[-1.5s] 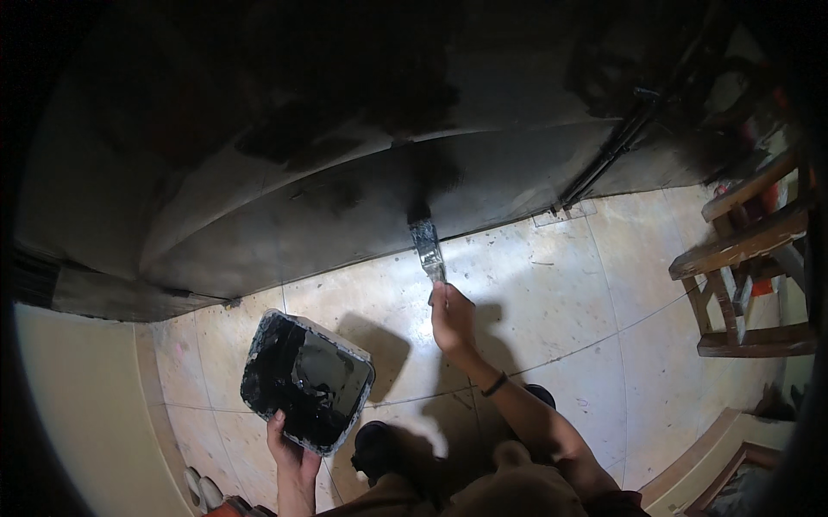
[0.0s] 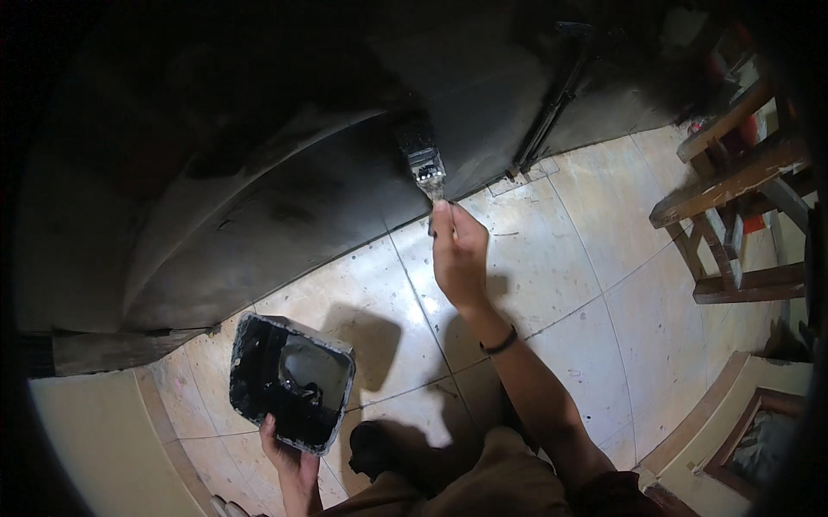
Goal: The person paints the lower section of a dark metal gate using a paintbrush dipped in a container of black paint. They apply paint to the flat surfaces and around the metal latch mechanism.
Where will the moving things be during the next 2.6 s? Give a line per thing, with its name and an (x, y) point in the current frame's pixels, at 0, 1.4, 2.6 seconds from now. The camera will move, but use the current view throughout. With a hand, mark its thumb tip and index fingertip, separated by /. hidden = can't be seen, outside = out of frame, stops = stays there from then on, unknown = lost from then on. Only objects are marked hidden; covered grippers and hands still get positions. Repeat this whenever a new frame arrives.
paint-stained paintbrush: (428, 172) (415, 238) (397, 248)
right hand: (442, 212)/(439, 238) (422, 262)/(424, 280) (402, 267)/(404, 281)

